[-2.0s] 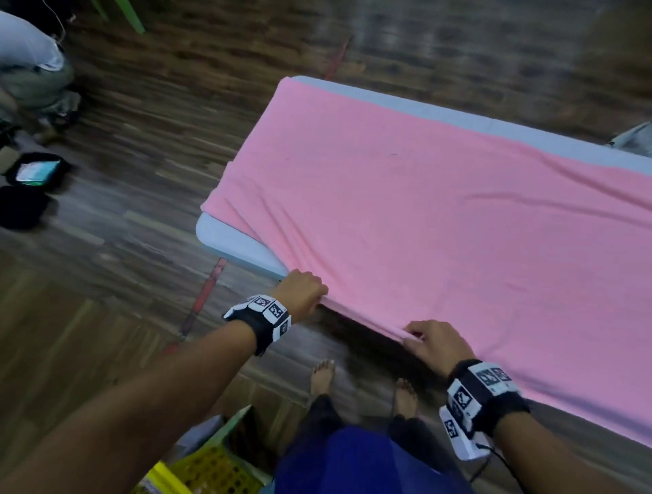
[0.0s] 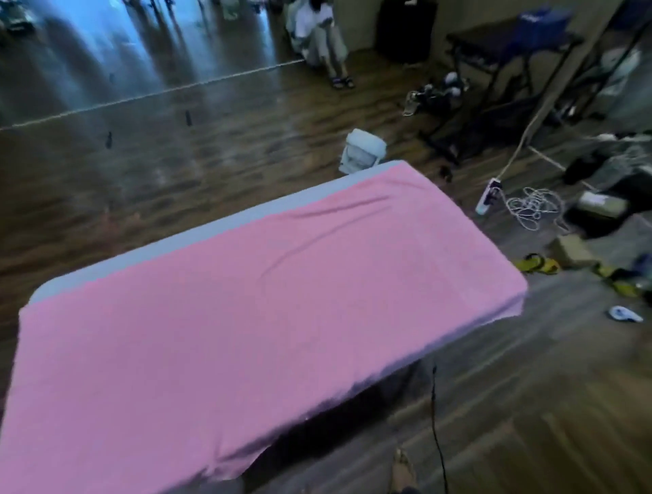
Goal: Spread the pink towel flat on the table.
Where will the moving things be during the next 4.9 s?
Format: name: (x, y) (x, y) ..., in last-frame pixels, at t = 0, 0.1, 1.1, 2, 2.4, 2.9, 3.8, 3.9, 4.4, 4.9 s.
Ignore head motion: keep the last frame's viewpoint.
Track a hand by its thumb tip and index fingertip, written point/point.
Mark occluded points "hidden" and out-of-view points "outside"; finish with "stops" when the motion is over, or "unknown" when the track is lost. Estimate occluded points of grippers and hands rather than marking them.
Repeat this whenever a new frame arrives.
pink towel: (250, 331) (250, 331) (250, 331) (250, 331) (250, 331) (250, 331) (250, 331) (250, 331) (307, 296) (310, 288)

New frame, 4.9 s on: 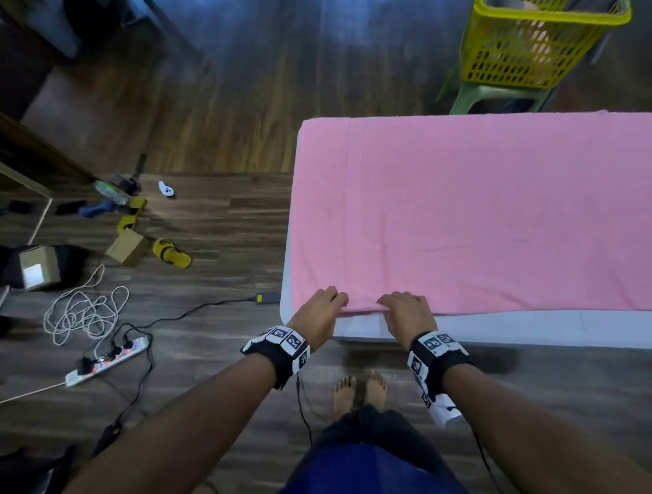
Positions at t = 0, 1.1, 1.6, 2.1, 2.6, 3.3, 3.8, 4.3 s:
pink towel: (494, 214) (506, 218) (573, 221) outside outside outside outside outside
left hand: (323, 320)/(338, 309) (351, 344)/(348, 329) (379, 340)/(376, 337) (458, 355)/(457, 350) (511, 351)/(510, 348) (636, 354)/(628, 339) outside outside
right hand: (388, 310)/(378, 300) (405, 334)/(395, 329) (475, 347)/(470, 341) (538, 346)/(532, 344) (599, 343)/(586, 338) outside/(644, 345) outside outside

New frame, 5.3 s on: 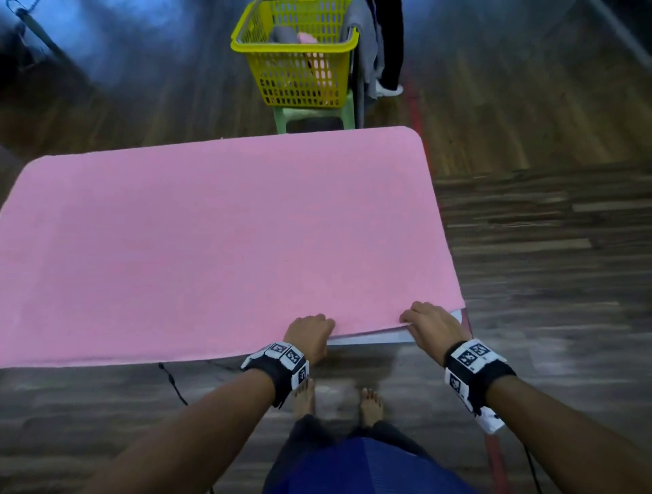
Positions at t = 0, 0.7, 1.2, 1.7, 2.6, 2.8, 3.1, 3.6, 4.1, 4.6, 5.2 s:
pink towel: (224, 239) (223, 239) (225, 244) (236, 243) (278, 243) (279, 241) (297, 243) (303, 245) (317, 242) (279, 228) (279, 228)
left hand: (324, 336)/(328, 326) (292, 372)/(303, 355) (325, 350)/(320, 347) (335, 280)/(328, 250) (375, 297)/(370, 236) (358, 303)/(349, 241) (383, 305)/(375, 244) (361, 305)/(351, 244) (379, 285)/(362, 252) unknown
right hand: (416, 329)/(408, 324) (471, 350)/(471, 342) (434, 331)/(440, 330) (345, 206)/(349, 180) (369, 209)/(368, 169) (346, 219)/(342, 182) (370, 214)/(371, 184) (360, 225)/(352, 190) (381, 217)/(380, 195) unknown

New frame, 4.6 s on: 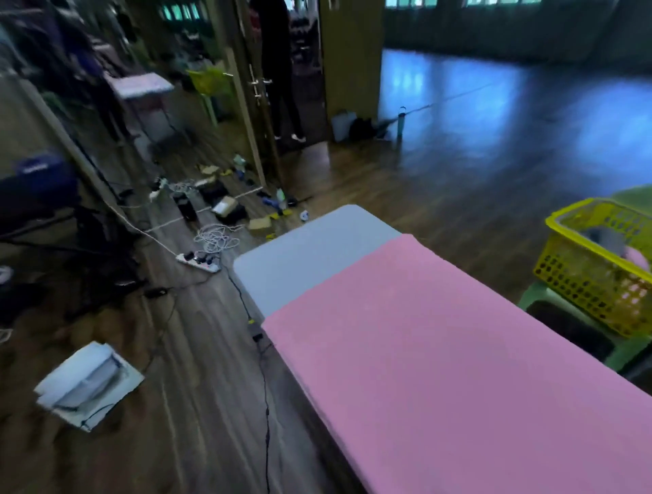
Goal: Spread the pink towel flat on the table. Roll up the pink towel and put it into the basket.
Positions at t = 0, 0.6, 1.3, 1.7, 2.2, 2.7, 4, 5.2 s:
pink towel: (469, 392) (469, 392) (469, 392) (469, 392) (469, 392) (469, 392) (436, 379) (399, 333)

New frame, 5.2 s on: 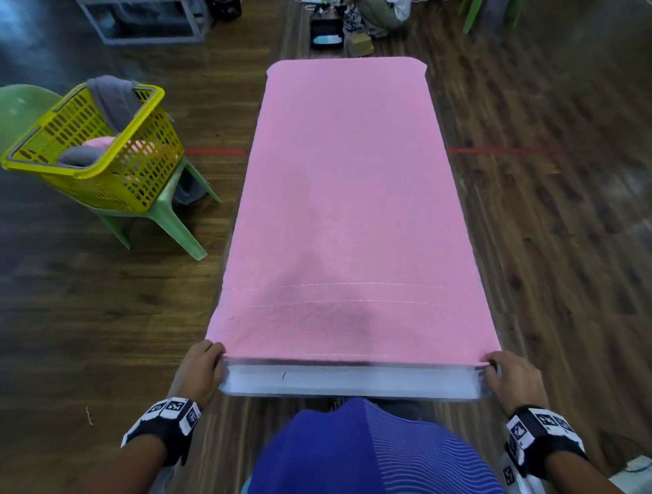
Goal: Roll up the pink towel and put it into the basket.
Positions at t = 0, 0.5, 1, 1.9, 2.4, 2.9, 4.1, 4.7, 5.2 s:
pink towel: (349, 178) (351, 177) (351, 179) (351, 171) (356, 165) (354, 159) (355, 151) (351, 137) (355, 131)
left hand: (217, 368)/(221, 363) (205, 367)/(216, 356) (213, 351)/(222, 347) (218, 360)/(221, 350) (220, 346)/(225, 345) (234, 356)/(233, 347) (237, 322)/(240, 310) (241, 305)/(241, 296) (248, 297)/(248, 296)
right hand: (493, 376)/(486, 368) (502, 370)/(496, 367) (501, 358)/(495, 353) (484, 371)/(477, 354) (496, 356)/(491, 354) (486, 366)/(482, 348) (472, 320)/(470, 311) (463, 304)/(463, 296) (460, 303)/(457, 297)

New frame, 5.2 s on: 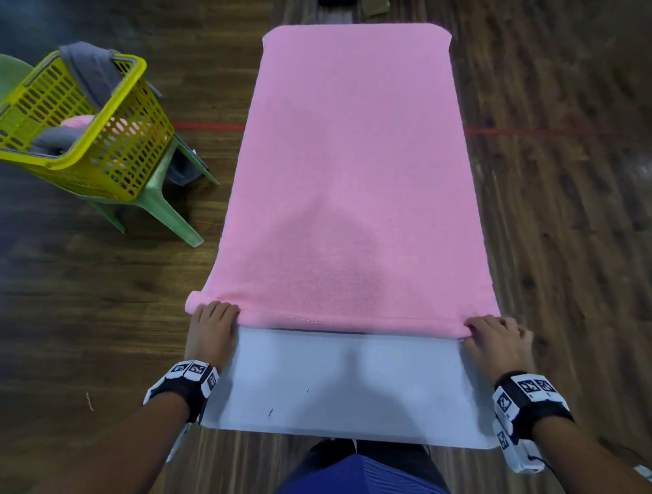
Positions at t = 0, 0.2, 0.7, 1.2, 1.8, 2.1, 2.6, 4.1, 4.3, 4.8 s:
pink towel: (354, 163) (356, 160) (356, 164) (355, 218) (356, 213) (356, 206) (356, 200) (355, 211) stops
left hand: (232, 325)/(233, 321) (230, 312)/(231, 305) (235, 335)/(240, 320) (230, 410)/(227, 404) (234, 392)/(236, 383) (237, 379)/(238, 361) (240, 366)/(240, 347) (242, 372)/(247, 348) (247, 332)/(249, 325) (243, 353)/(247, 340)
right hand: (471, 339)/(468, 330) (472, 315)/(472, 309) (471, 340)/(465, 320) (489, 415)/(485, 410) (476, 395)/(476, 381) (470, 385)/(472, 362) (463, 364)/(468, 351) (468, 372)/(465, 346) (473, 338)/(468, 319) (462, 343)/(457, 322)

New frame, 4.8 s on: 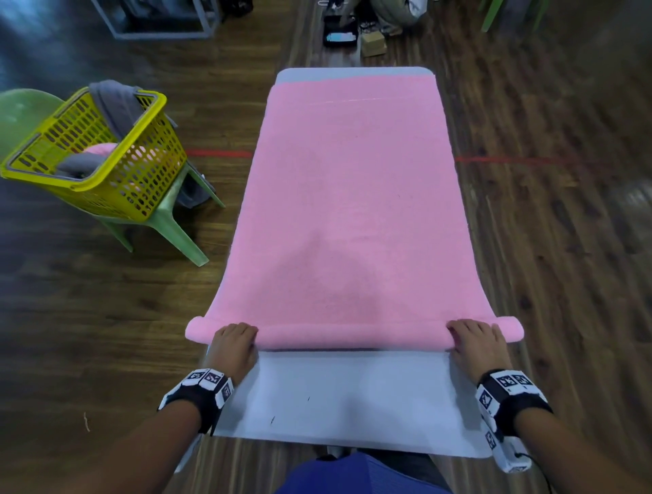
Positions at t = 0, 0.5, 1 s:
left hand: (247, 362)/(251, 350) (248, 372)/(249, 348) (245, 349)/(245, 341)

